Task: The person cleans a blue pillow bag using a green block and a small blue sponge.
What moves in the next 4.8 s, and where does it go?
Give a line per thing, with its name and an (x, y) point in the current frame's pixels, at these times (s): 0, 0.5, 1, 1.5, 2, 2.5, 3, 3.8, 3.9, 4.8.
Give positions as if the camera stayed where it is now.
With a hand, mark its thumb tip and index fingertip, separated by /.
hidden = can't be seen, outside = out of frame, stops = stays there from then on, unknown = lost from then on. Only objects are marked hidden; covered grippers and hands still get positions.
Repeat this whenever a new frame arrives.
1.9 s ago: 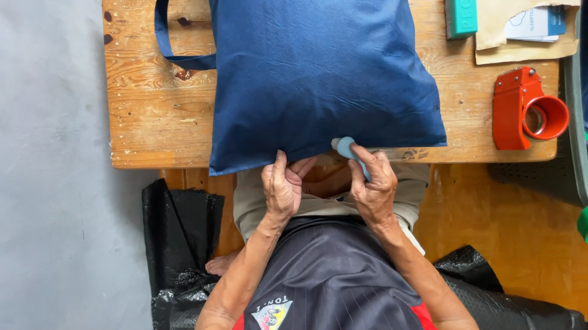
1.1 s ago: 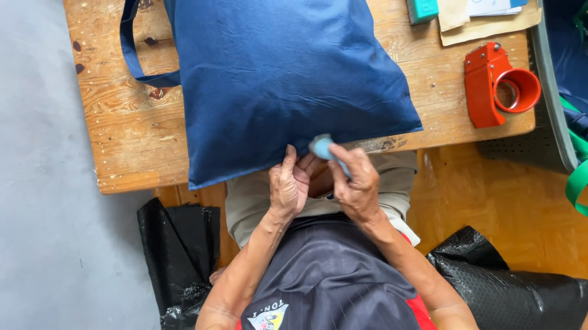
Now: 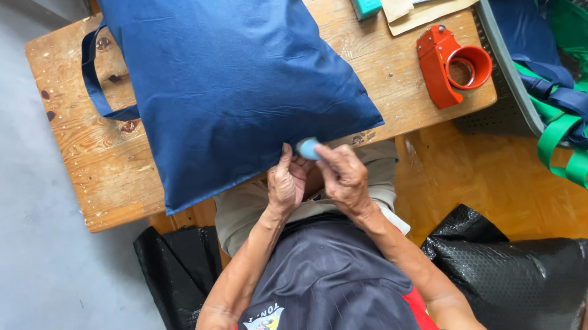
navy blue pillow bag with handle: (234, 75) (231, 75) (230, 72) (221, 63) (217, 51) (213, 46) (222, 49) (227, 102) (228, 97) (264, 92)
small light blue scrub brush: (313, 151) (309, 155) (373, 141) (373, 137) (400, 130) (377, 136) (379, 131) (388, 127) (360, 145) (276, 187)
left hand: (287, 142)/(300, 142) (283, 148)/(301, 155) (304, 136)/(323, 133) (318, 131)/(336, 130) (338, 130)/(356, 132) (347, 128)/(367, 126) (341, 132)/(354, 126) (112, 178)/(128, 179) (162, 147)/(124, 153) (235, 219)/(244, 223)
right hand: (320, 160)/(316, 148) (313, 165)/(310, 152) (376, 153)/(379, 138) (373, 147)/(375, 132) (401, 142)/(407, 126) (380, 151)/(383, 138) (381, 142)/(383, 128) (363, 142)/(378, 131) (345, 154)/(353, 146) (279, 192)/(274, 177)

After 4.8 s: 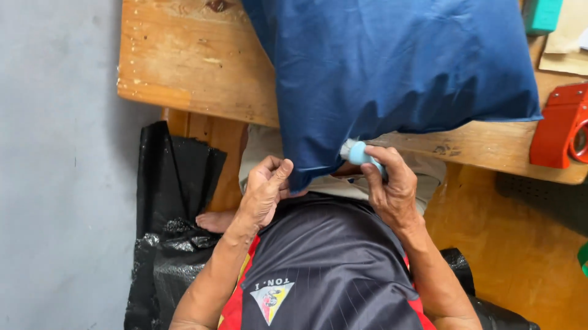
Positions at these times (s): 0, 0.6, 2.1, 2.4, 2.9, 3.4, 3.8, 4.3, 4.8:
navy blue pillow bag with handle: (395, 50) (398, 57) outside (390, 4) outside outside outside outside outside
small light blue scrub brush: (362, 155) (300, 177) (299, 137) (300, 144) (330, 134) (322, 133) (329, 129) (356, 119) (386, 112)
left hand: (287, 162)/(289, 170) (281, 179)/(275, 174) (272, 132)/(277, 133) (274, 131)/(279, 134) (301, 129)/(309, 134) (302, 130)/(315, 127) (300, 131)/(316, 126) (332, 105)/(346, 104) (341, 107)/(357, 100)
right hand: (363, 162)/(366, 144) (313, 182)/(306, 173) (304, 145)/(302, 132) (305, 153)/(303, 141) (334, 144)/(338, 129) (326, 142)/(327, 128) (334, 139)/(335, 126) (358, 130)/(363, 115) (386, 123)/(395, 109)

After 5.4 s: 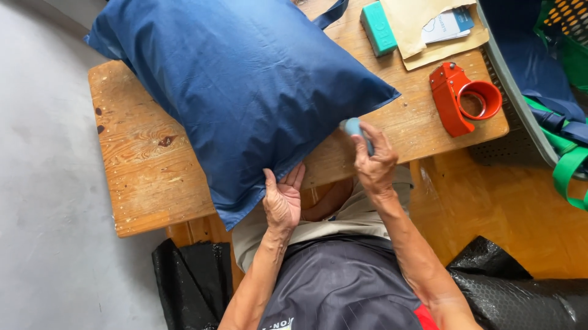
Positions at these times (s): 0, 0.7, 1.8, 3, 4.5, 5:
navy blue pillow bag with handle: (237, 87) (239, 76) (238, 69) (234, 65) (222, 78) (205, 68)
small light blue scrub brush: (356, 131) (322, 147) (379, 109) (386, 108) (398, 102) (370, 58)
left hand: (264, 169)/(283, 155) (300, 143)/(320, 133) (324, 129)/(342, 120) (358, 105)/(375, 99) (290, 170)/(296, 162) (127, 212)/(129, 172)
right hand: (356, 136)/(359, 125) (323, 154)/(324, 141) (377, 115)/(382, 103) (383, 115)/(390, 103) (393, 108)/(409, 94) (359, 60)/(370, 50)

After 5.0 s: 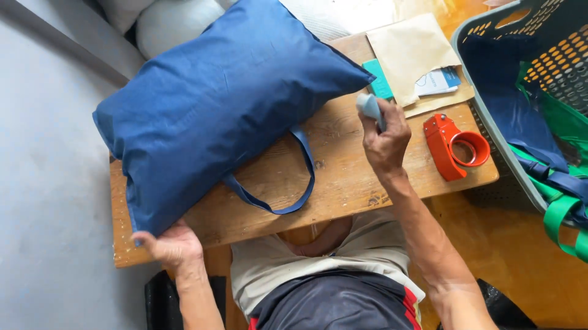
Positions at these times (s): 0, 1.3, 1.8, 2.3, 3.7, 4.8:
navy blue pillow bag with handle: (221, 108) (251, 97) (262, 106) (258, 107) (253, 108) (251, 111)
small light blue scrub brush: (371, 108) (257, 174) (232, 194) (228, 192) (235, 185) (244, 180)
left hand: (136, 240)/(138, 200) (242, 186)/(234, 184) (251, 199)/(246, 199) (245, 201)/(243, 200) (247, 192)/(229, 174) (254, 195)/(229, 171)
right hand: (361, 110)/(371, 102) (267, 179)/(258, 167) (236, 196)/(239, 195) (234, 195)/(228, 191) (240, 187)/(240, 187) (252, 182)/(246, 176)

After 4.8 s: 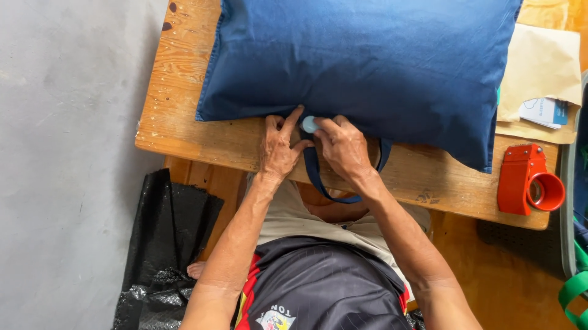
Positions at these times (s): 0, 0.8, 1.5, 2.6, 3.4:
small light blue scrub brush: (311, 125) (309, 140) (323, 157) (320, 146) (314, 166)
left hand: (311, 143)/(300, 108) (307, 126)/(298, 107) (307, 120)/(295, 106) (309, 131)/(314, 124) (307, 124)/(315, 116)
right hand: (318, 131)/(315, 121) (311, 147)/(315, 148) (324, 163)/(326, 150) (325, 152)/(324, 142) (322, 166)/(324, 167)

